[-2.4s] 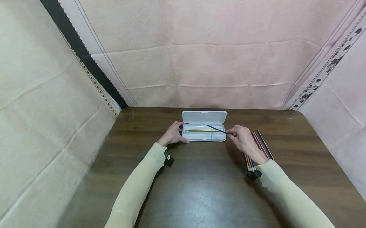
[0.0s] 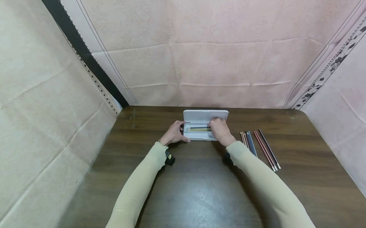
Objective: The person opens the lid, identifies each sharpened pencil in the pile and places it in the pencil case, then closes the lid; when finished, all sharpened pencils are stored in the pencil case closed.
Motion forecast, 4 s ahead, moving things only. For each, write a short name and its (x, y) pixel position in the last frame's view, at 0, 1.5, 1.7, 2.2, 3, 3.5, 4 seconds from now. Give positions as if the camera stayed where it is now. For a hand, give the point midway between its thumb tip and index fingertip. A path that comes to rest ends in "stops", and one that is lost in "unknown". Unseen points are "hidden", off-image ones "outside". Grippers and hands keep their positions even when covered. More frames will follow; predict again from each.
right hand: (211, 128) (238, 129) (244, 133) (250, 147) (256, 158) stops

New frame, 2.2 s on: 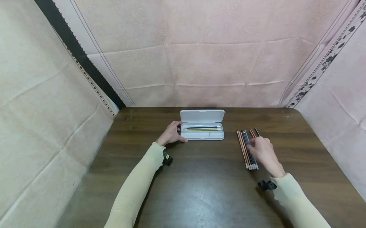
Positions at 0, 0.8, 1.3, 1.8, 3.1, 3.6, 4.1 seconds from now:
blue pencil: (250, 149) (250, 148) (251, 148) (250, 148) (217, 130) (207, 126) (202, 126)
right hand: (247, 146) (253, 156) (255, 156) (254, 156) (228, 135) (214, 127) (207, 125)

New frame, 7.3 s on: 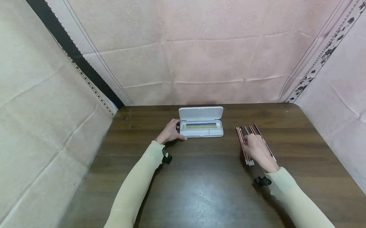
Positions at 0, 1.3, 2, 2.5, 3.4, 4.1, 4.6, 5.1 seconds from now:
pink striped pencil: (246, 146) (247, 146) (247, 145) (246, 141) (224, 127) (208, 125) (201, 125) (201, 126)
right hand: (244, 145) (248, 151) (249, 152) (246, 148) (231, 132) (213, 126) (205, 125) (205, 126)

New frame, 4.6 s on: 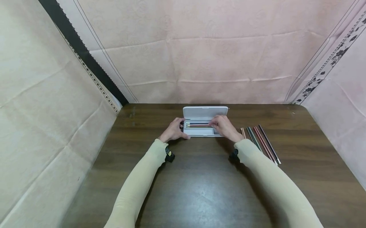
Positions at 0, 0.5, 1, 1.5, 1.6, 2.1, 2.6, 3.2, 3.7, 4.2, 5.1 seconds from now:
pink striped pencil: (242, 132) (242, 132) (242, 132) (242, 132) (242, 132) (242, 132) (242, 132) (242, 132) (246, 147) stops
right hand: (209, 125) (209, 125) (208, 125) (209, 124) (209, 124) (217, 121) (227, 126) (241, 140) (245, 152) stops

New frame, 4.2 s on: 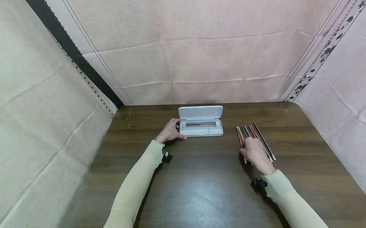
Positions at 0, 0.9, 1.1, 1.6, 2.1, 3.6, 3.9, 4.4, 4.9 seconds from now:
pink striped pencil: (241, 144) (241, 144) (240, 143) (230, 135) (212, 129) (200, 123) stops
right hand: (242, 151) (241, 152) (240, 150) (234, 142) (221, 134) (205, 122) (205, 123) (208, 119) (223, 103)

